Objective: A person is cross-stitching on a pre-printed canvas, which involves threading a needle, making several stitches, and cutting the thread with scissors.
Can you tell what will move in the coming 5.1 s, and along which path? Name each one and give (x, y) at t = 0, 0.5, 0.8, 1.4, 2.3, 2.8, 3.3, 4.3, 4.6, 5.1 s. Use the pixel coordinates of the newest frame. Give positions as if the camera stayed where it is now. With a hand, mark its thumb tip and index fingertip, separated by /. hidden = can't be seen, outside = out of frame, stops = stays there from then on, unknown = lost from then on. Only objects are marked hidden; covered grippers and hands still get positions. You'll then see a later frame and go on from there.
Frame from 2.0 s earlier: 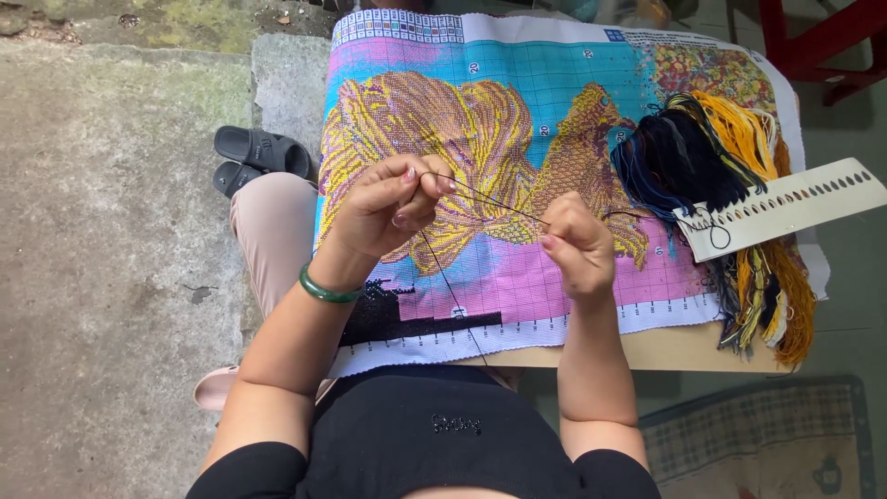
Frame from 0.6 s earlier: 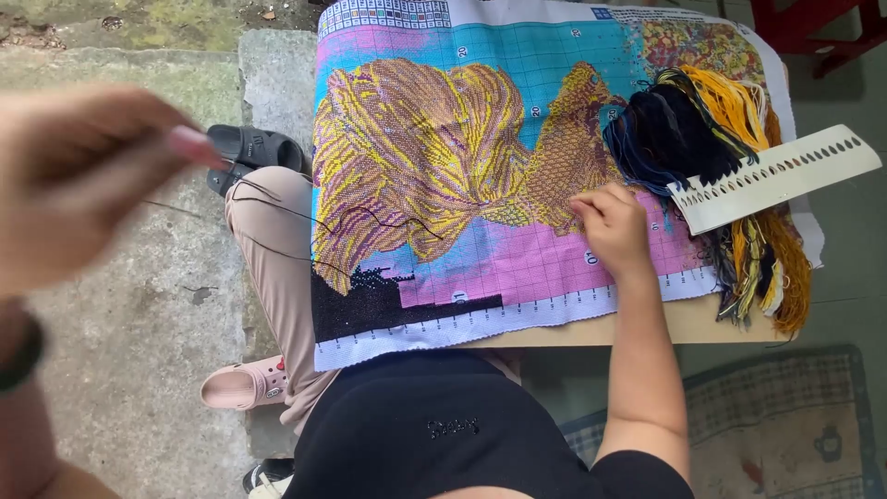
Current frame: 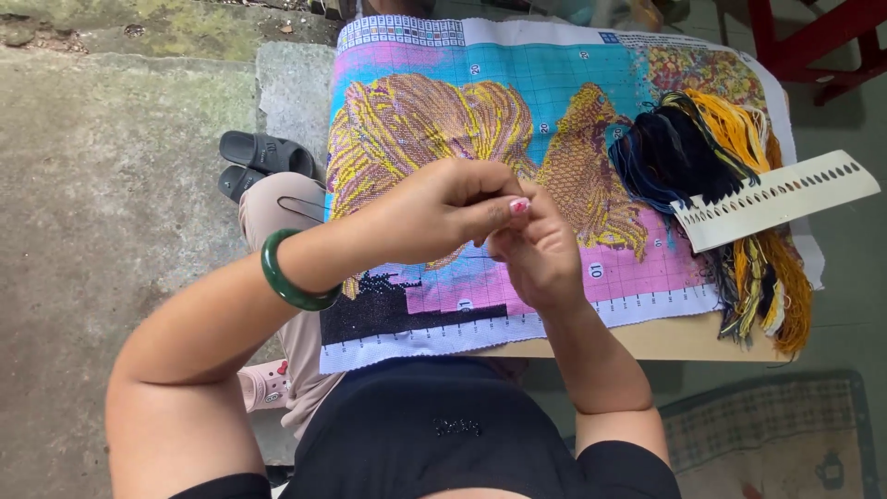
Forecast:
black embroidery thread: (478, 255) (498, 285) (497, 284) (500, 268) (426, 229) (399, 233) (384, 231) (340, 168) (224, 159) (267, 191)
left hand: (515, 209)/(512, 227) (486, 265)/(492, 285) (477, 281)/(488, 296) (450, 255)/(461, 250) (246, 141)/(242, 145) (286, 173)/(280, 165) (448, 274)/(465, 243) (109, 167)/(111, 160) (70, 132)/(63, 139) (212, 225)/(219, 229)
right hand: (484, 232)/(490, 185) (511, 306)/(495, 268) (529, 280)/(515, 285) (585, 262)/(566, 288) (633, 327)/(574, 288) (532, 252)/(482, 202) (537, 274)/(474, 206) (607, 196)/(530, 128) (372, 192)/(355, 150) (328, 164)/(323, 167)

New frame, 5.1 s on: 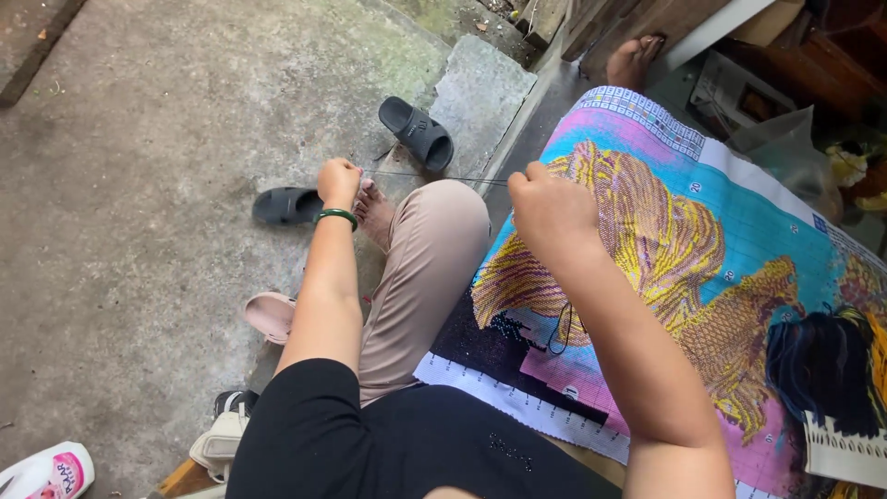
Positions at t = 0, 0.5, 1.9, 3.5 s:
black embroidery thread: (437, 176) (423, 184) (472, 228) (531, 293)
left hand: (356, 168)/(360, 174) (360, 198)/(357, 203) (439, 230)/(459, 208) (712, 420)/(759, 452)
right hand: (532, 198)/(525, 198) (501, 196)/(492, 195) (500, 248)/(503, 225) (769, 482)/(858, 433)

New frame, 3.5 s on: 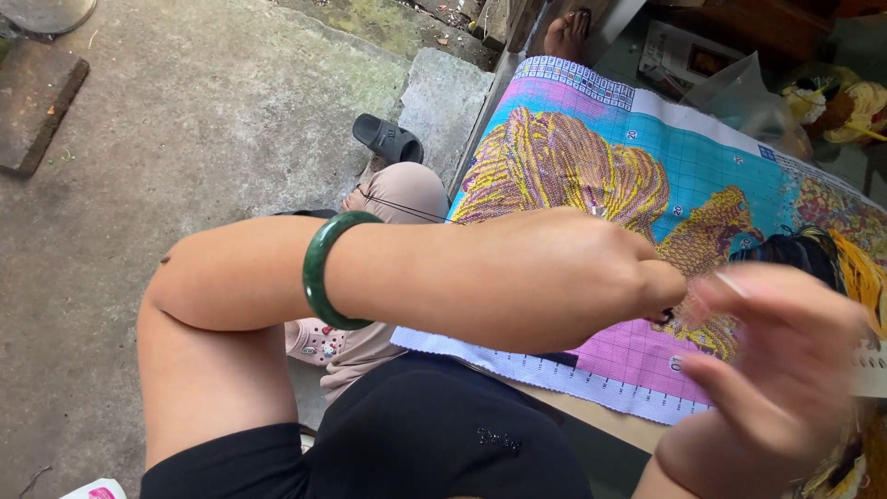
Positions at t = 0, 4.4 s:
black embroidery thread: (409, 211) (449, 359)
left hand: (582, 297)/(615, 310) (334, 313)/(323, 269)
right hand: (691, 374)/(750, 307) (726, 455)/(753, 397)

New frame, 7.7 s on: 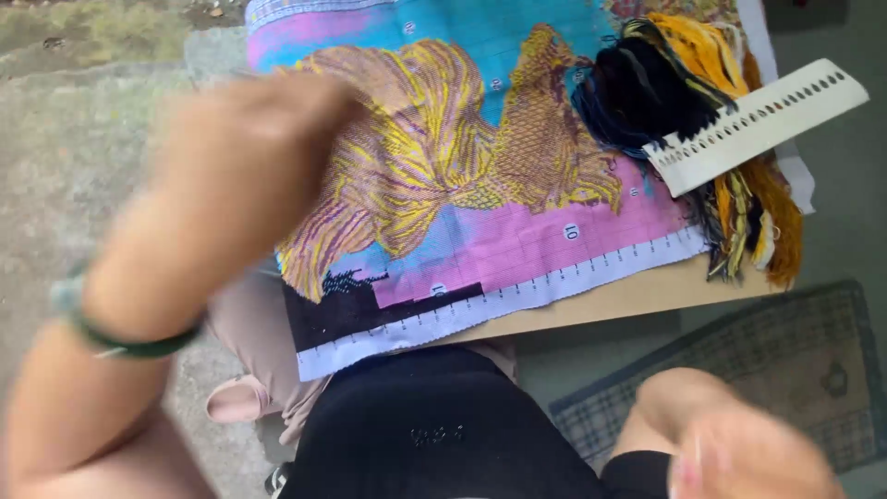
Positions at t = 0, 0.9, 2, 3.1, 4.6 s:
black embroidery thread: hidden (474, 184) (442, 200) (458, 158) (431, 212)
left hand: (323, 119)/(341, 123) (425, 184)/(419, 189) (439, 207)/(436, 209) (465, 142)/(464, 166) (275, 274)/(280, 273)
right hand: (685, 422)/(660, 456) (521, 182)/(531, 184) (549, 324)/(543, 311) (516, 203)/(509, 201) (594, 159)/(581, 156)

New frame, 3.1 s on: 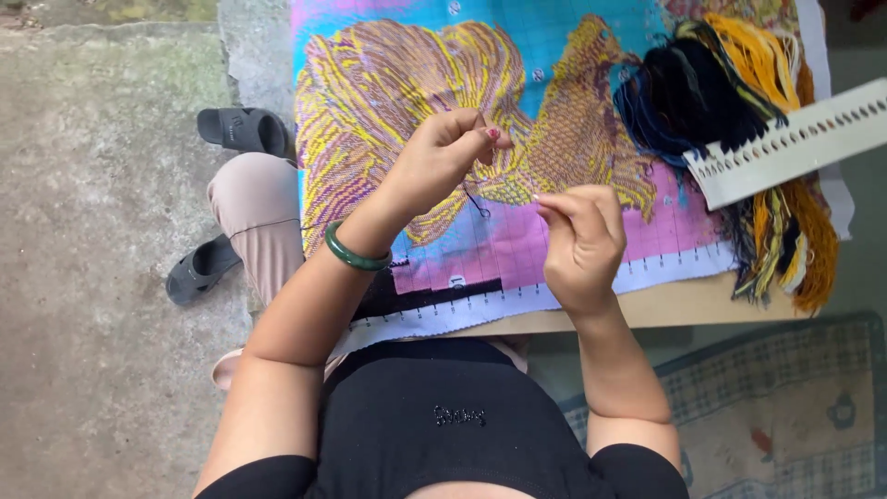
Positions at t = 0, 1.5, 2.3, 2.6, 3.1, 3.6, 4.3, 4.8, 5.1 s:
black embroidery thread: (488, 150) (456, 204) (339, 268) (299, 280) stops
left hand: (497, 133)/(493, 159) (293, 254)/(299, 254) (447, 212)/(457, 180) (448, 218)/(456, 200) (440, 215)/(449, 214) (422, 199)/(430, 200) (436, 208)/(442, 205) (434, 207)/(441, 214) (444, 211)/(449, 218)
right hand: (545, 201)/(538, 198) (633, 160)/(620, 156) (458, 216)/(447, 212) (459, 221)/(456, 203) (449, 226)/(450, 222) (457, 221)/(457, 223) (452, 222)/(446, 227) (449, 215)/(454, 218) (451, 212)/(455, 217)

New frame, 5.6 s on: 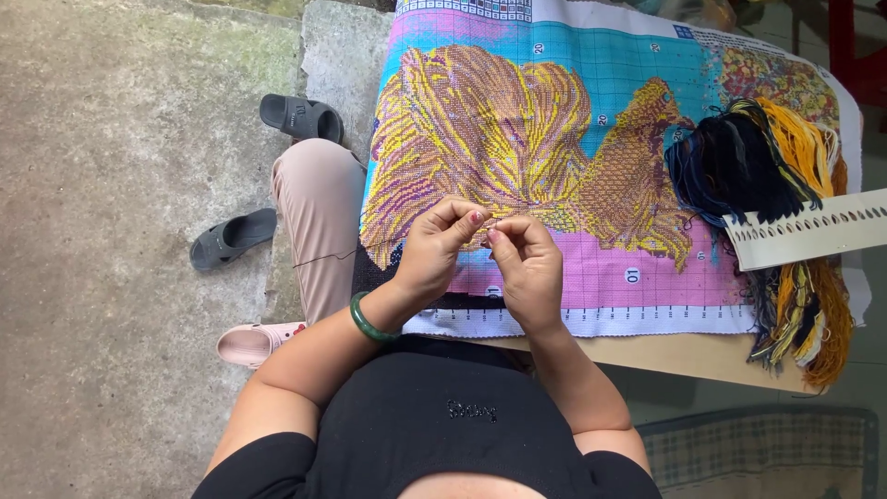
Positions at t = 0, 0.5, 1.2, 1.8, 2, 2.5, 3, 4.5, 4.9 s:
small sewing needle: (488, 229) (481, 230) (478, 234) (477, 236) (477, 236) (479, 244) stops
left hand: (482, 212)/(488, 215) (474, 211)/(483, 213) (473, 211)/(484, 219) (475, 215)/(483, 224) (475, 217)/(482, 226) (478, 225)/(485, 232) (480, 227)/(487, 234) (474, 225)/(492, 197) (462, 224)/(481, 183)
right hand: (494, 231)/(495, 230) (486, 233)/(486, 228) (484, 238)/(484, 231) (480, 238)/(480, 235) (480, 238)/(481, 235) (481, 246)/(483, 241) stops

